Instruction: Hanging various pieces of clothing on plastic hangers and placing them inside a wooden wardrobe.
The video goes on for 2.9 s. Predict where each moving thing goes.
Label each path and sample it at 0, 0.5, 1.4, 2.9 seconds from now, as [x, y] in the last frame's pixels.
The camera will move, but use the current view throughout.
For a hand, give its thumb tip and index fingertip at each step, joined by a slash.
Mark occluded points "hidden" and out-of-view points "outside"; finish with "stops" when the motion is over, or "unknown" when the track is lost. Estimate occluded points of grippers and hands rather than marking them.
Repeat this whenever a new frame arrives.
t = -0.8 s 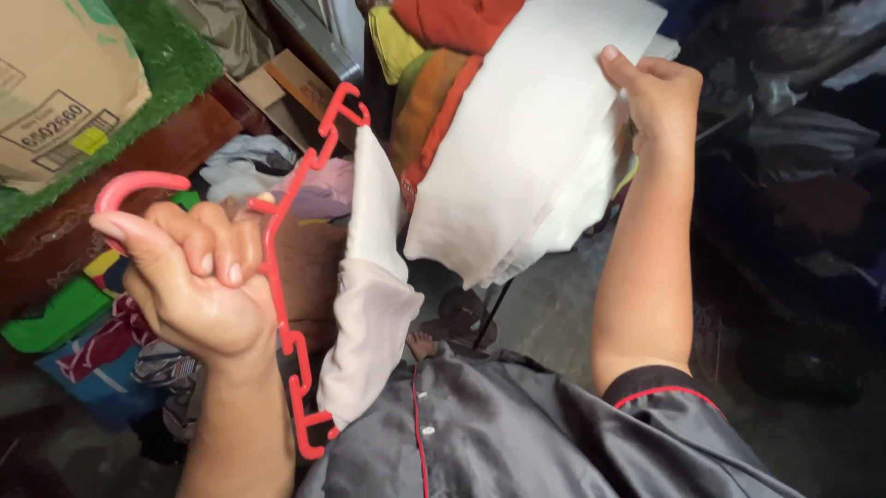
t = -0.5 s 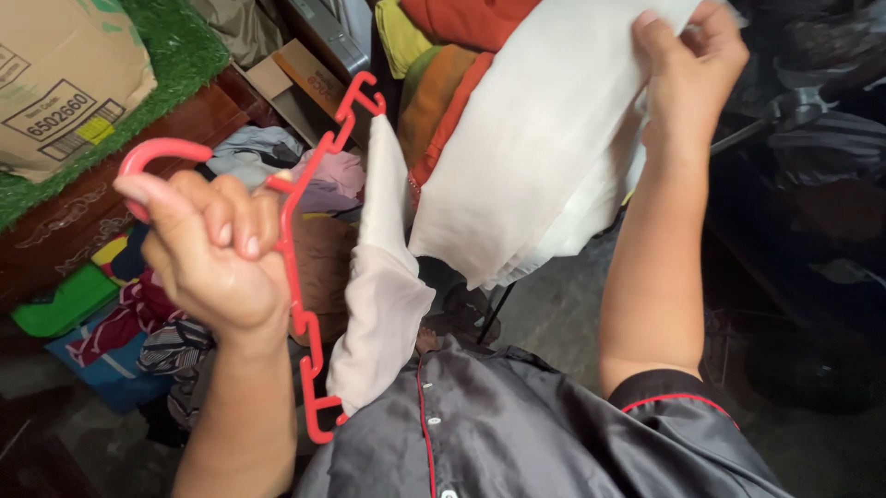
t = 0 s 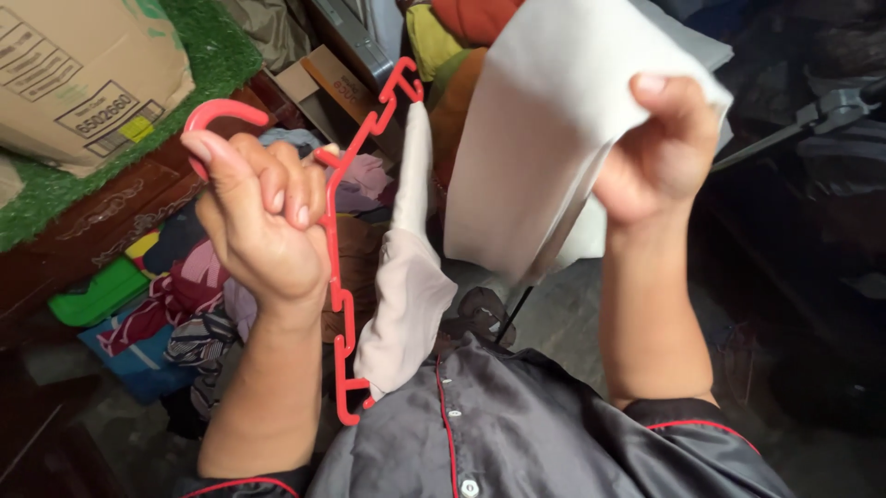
red plastic hanger: [332, 201] [278, 248] [213, 311] outside
pale pink garment: [408, 277] [305, 360] [246, 433] outside
folded off-white cloth: [554, 131] [426, 211] [295, 318] outside
left hand: [183, 144]/[266, 214] [105, 200]/[217, 252] [62, 320]/[168, 350] outside
right hand: [644, 85]/[601, 33] [306, 276]/[298, 248] [316, 288]/[307, 250] outside

